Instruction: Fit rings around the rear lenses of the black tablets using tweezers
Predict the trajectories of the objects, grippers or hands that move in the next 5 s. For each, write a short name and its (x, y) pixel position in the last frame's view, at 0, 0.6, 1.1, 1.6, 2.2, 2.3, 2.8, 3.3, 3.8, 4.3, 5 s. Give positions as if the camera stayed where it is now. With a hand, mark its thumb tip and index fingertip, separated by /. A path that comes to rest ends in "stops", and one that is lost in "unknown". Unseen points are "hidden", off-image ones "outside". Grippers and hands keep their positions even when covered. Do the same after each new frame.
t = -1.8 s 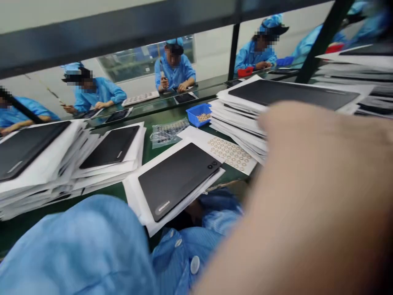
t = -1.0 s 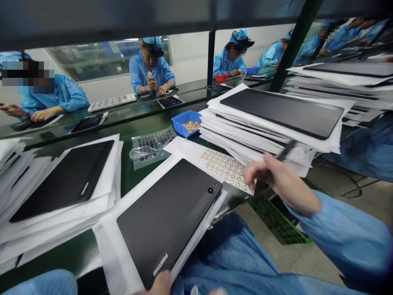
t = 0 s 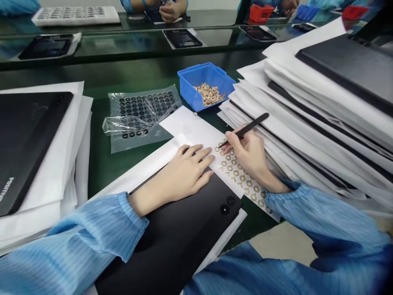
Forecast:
black tweezers: (244, 129) (281, 188) (281, 190) (283, 190) (300, 209) (305, 212) (303, 209) (293, 210) (332, 94) (177, 72) (136, 114)
small tan adhesive ring: hidden (240, 202) (237, 199) (237, 198) (237, 197) (235, 198) (231, 200) (238, 201) (230, 133) hidden hidden
left hand: (214, 172)/(215, 158) (209, 195)/(220, 185) (205, 209)/(231, 204) (203, 208)/(230, 203) (207, 210)/(233, 203) (210, 212)/(234, 203) (216, 215)/(234, 201) (211, 209)/(228, 200) (216, 215)/(226, 204) (149, 160)/(147, 148) (146, 154)/(144, 149)
right hand: (225, 132)/(229, 137) (266, 184)/(259, 192) (259, 187)/(258, 192) (258, 188)/(258, 192) (253, 199)/(261, 196) (256, 202)/(265, 195) (263, 203)/(266, 196) (256, 203)/(260, 206) (265, 103)/(260, 110) (166, 82)/(168, 81) (136, 120)/(140, 115)

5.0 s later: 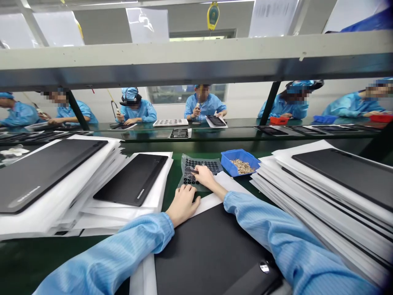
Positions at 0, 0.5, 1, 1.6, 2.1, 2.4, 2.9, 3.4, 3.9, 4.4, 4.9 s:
black tweezers: (193, 170) (193, 170) (192, 170) (198, 169) (196, 169) (193, 172) (191, 174) (197, 174) (205, 162) (275, 238) (286, 251)
black lens ring: hidden hidden hidden hidden hidden hidden hidden hidden hidden (260, 252) (270, 265)
left hand: (199, 196)/(197, 193) (184, 180)/(180, 178) (186, 179)/(183, 178) (188, 179)/(185, 178) (189, 180)/(186, 179) (188, 179)/(186, 179) (188, 179)/(186, 178) (187, 181)/(183, 178) (191, 184)/(188, 177) (191, 181)/(190, 175) (250, 271)/(266, 265)
right hand: (193, 174)/(195, 172) (194, 172)/(196, 169) (188, 173)/(190, 172) (190, 174)/(191, 173) (190, 174)/(192, 174) (187, 177)/(190, 178) (186, 179)/(189, 182) (190, 175)/(190, 176) (198, 167)/(202, 171) (263, 249)/(267, 259) (277, 265)/(277, 268)

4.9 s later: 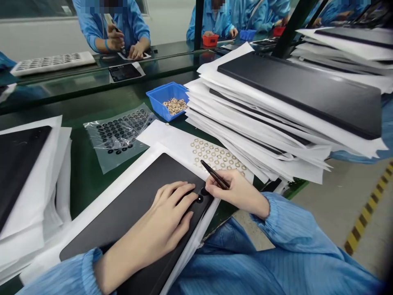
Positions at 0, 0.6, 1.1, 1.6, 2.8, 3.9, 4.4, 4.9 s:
black tweezers: (215, 175) (211, 179) (240, 164) (233, 171) (143, 117) (169, 141) (161, 126) (166, 125)
black tablet on white foam sheet: (147, 221) (147, 221) (147, 221) (147, 221) (147, 221) (153, 220) (120, 221) outside
black lens ring: (204, 192) (204, 191) (205, 190) (205, 190) (205, 190) (205, 190) (181, 173) hidden
left hand: (188, 211)/(200, 197) (186, 211)/(200, 197) (187, 210)/(208, 195) (189, 209)/(207, 195) (193, 212)/(192, 208) (129, 162)/(125, 175) (84, 166)/(85, 169) outside
right hand: (209, 191)/(209, 192) (209, 187)/(215, 191) (229, 158)/(222, 180) (213, 178)/(216, 175) (132, 128)/(139, 130) (161, 147)/(176, 150) (149, 132)/(170, 141) (149, 132)/(165, 140)

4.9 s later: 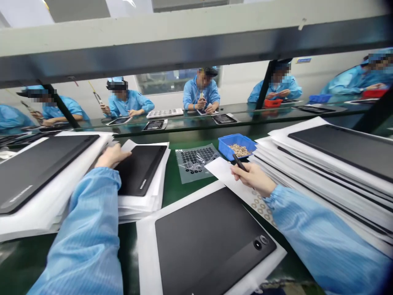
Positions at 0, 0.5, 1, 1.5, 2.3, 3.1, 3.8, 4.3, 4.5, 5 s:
black tweezers: (240, 163) (281, 192) (275, 190) (289, 209) (293, 216) (304, 226) (313, 236) (307, 228) (294, 218) (279, 180)
small tan adhesive ring: hidden hidden hidden (265, 228) (267, 232) (266, 232) (266, 233) (267, 233) (265, 235) (256, 199)
left hand: (130, 148)/(125, 145) (249, 211)/(252, 205) (247, 208)/(254, 206) (246, 210)/(252, 208) (246, 239)/(263, 240) (248, 239)/(266, 238) (249, 239)/(270, 240) (246, 230)/(258, 232) (247, 230)/(258, 233) (238, 222)/(246, 223)
right hand: (228, 164)/(234, 173) (264, 189)/(266, 195) (258, 187)/(263, 193) (270, 202)/(273, 211) (274, 211)/(280, 222) (274, 223)/(279, 228) (278, 231)/(283, 229) (280, 226)/(282, 231) (270, 217)/(275, 224) (258, 177)/(263, 182)

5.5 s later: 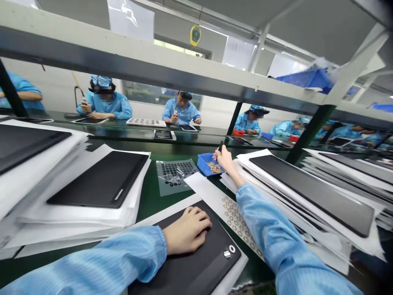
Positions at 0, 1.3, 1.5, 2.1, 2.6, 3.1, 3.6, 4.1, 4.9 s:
black tweezers: (220, 150) (178, 183) (179, 180) (177, 181) (193, 171) (241, 231) (239, 233) (239, 233) (249, 239)
black lens ring: hidden hidden hidden hidden (186, 183) (234, 247) (233, 249) (233, 247) (235, 250)
left hand: (206, 232)/(213, 232) (172, 181)/(168, 181) (172, 181)/(168, 181) (172, 182)/(168, 180) (168, 181)/(163, 176) (212, 232)/(213, 236) (212, 236)/(212, 240) (212, 236)/(212, 241) (191, 200)/(185, 207)
right hand: (211, 149)/(212, 149) (175, 182)/(174, 182) (173, 181)/(174, 181) (172, 181)/(174, 181) (190, 182)/(192, 186) (235, 244)/(235, 249) (236, 247)/(236, 250) (235, 246)/(236, 250) (235, 243)/(236, 248)

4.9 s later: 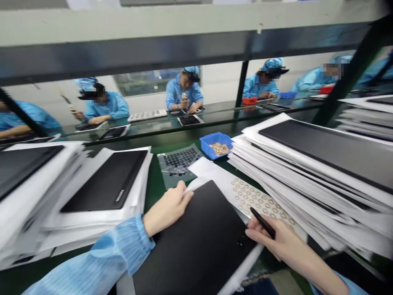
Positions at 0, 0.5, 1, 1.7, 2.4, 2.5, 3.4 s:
black tweezers: (263, 223) (261, 224) hidden outside outside outside hidden
black tablet on white foam sheet: (195, 244) (156, 212) (117, 180) stops
batch of black tablets with foam sheets: (332, 153) (332, 153) (332, 153) (373, 154) (376, 156) (367, 159) outside
right hand: (246, 228)/(249, 232) (245, 227)/(246, 234) outside outside outside outside outside

